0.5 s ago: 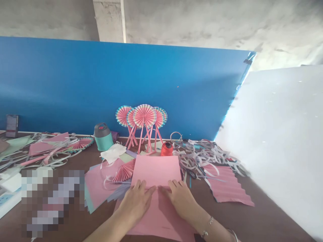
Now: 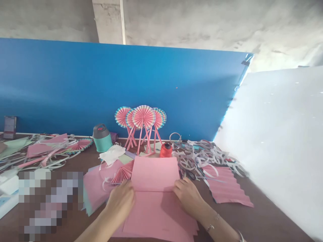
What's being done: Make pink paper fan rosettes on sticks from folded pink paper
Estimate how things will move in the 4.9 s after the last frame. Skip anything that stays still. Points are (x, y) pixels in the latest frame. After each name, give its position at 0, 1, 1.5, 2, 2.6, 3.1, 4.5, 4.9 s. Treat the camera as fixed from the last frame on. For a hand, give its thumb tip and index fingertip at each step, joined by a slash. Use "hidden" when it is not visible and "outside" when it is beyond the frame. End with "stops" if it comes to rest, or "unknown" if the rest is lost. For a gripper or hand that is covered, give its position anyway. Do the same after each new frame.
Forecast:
pink paper sheet: (155, 175) (128, 153) (147, 155) (138, 154) stops
black-handled scissors: (183, 175) (183, 175) (183, 170) (200, 185) (163, 182) stops
left hand: (126, 195)/(129, 203) (135, 156)/(139, 160) (140, 157)/(142, 160) (132, 154)/(136, 154) (131, 152)/(134, 152) (132, 154)/(136, 154) stops
right hand: (177, 191)/(177, 196) (192, 169)/(189, 172) (192, 178)/(188, 175) (201, 190)/(195, 186) (165, 190)/(160, 184) stops

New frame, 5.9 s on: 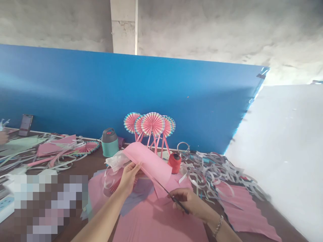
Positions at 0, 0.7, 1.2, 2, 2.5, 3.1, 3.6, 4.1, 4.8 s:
pink paper sheet: (148, 163) (149, 164) (149, 163) (151, 163) (151, 164) (155, 166) (160, 167) (160, 161) (161, 162)
left hand: (142, 162)/(146, 162) (144, 164)/(147, 164) (145, 164)/(147, 164) (146, 164)/(149, 165) (146, 165)/(150, 166) (148, 166)/(151, 168) (150, 167)/(153, 170) (152, 169)/(154, 175) (151, 168)/(156, 176)

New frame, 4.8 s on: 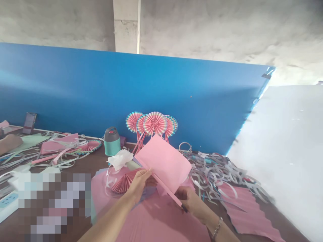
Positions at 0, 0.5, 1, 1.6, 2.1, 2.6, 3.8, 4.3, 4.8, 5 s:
pink paper sheet: (164, 162) (165, 164) (165, 165) (165, 167) (165, 167) (167, 169) (173, 172) stops
black-handled scissors: (177, 197) (175, 196) (175, 195) (175, 196) hidden hidden (174, 193) (173, 193) stops
narrow folded pink paper strip: (160, 183) (162, 186) (164, 187) (166, 190) (167, 191) (168, 194) (173, 204) stops
left hand: (154, 168)/(158, 176) (156, 171)/(160, 179) (154, 167)/(156, 177) (156, 169)/(155, 179) (156, 170)/(155, 179) (158, 172)/(158, 181) stops
right hand: (170, 204)/(168, 202) (169, 200)/(165, 196) stops

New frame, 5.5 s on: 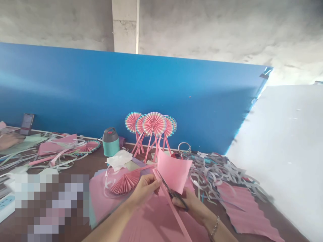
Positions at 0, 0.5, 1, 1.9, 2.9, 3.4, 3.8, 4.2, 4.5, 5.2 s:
pink paper sheet: (173, 171) (173, 169) (172, 169) (168, 167) (187, 154) (202, 165) (204, 168) stops
black-handled scissors: (170, 191) (170, 192) (169, 191) (169, 191) (200, 172) (199, 181) stops
narrow folded pink paper strip: (172, 206) (172, 208) (172, 208) (174, 211) (164, 192) (168, 202) (171, 201) (170, 203) (172, 203) (179, 194)
left hand: (163, 180)/(158, 189) (164, 181)/(160, 191) (164, 181)/(161, 191) (164, 182)/(161, 191) (148, 168)/(148, 176) (156, 171)/(153, 178) (160, 175)/(158, 183) (157, 171)/(156, 180) (160, 175)/(158, 185) (124, 176)/(129, 175)
right hand: (171, 201)/(171, 199) (168, 202)/(164, 197) (169, 199)/(164, 196) (166, 201)/(165, 195) (197, 174)/(197, 179) (201, 186)/(202, 185) (167, 188)/(166, 190) (162, 189)/(164, 197) (160, 185)/(163, 197) (173, 179)/(174, 186)

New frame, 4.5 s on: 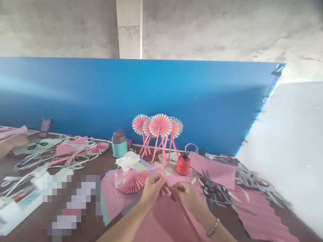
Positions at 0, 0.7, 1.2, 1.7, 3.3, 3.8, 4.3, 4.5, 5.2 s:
narrow folded pink paper strip: (181, 205) (188, 196) (200, 194) (197, 196) (186, 185) (202, 188) (203, 191) (203, 192) (204, 178)
pleated pink paper fan with handle: (133, 184) (138, 180) (154, 156) (180, 175) (173, 190) (184, 189) (187, 180) (191, 185) (179, 174)
left hand: (168, 177)/(167, 186) (133, 177)/(137, 176) (147, 155)/(155, 151) (174, 172)/(174, 165) (176, 183)/(173, 187) (182, 193)/(186, 189) (184, 187)/(187, 182) (187, 193)/(188, 183) (170, 173)/(169, 167)
right hand: (169, 187)/(172, 198) (181, 180)/(182, 188) (199, 172)/(195, 179) (180, 186)/(185, 192) (181, 189)/(178, 182) (188, 176)/(192, 185) (192, 174)/(189, 179) (190, 177)/(190, 182) (192, 177)/(192, 179)

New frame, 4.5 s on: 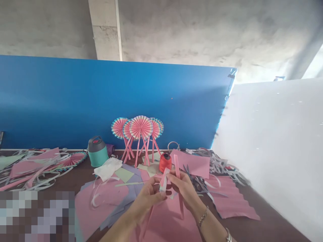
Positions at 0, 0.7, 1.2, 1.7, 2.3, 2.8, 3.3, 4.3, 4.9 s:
narrow folded pink paper strip: (179, 186) (180, 173) (174, 182) (175, 190) stops
pleated pink paper fan with handle: (164, 182) (154, 174) (157, 179) stops
left hand: (165, 190)/(166, 181) (149, 174)/(148, 168) (158, 187)/(159, 179) (158, 188)/(160, 183) (158, 188)/(160, 183) (157, 190)/(160, 186) stops
right hand: (167, 174)/(168, 179) (170, 174)/(170, 176) (160, 180)/(160, 188) (160, 181)/(161, 188) (160, 182)/(163, 189) (160, 182)/(162, 189) (160, 183)/(163, 190) stops

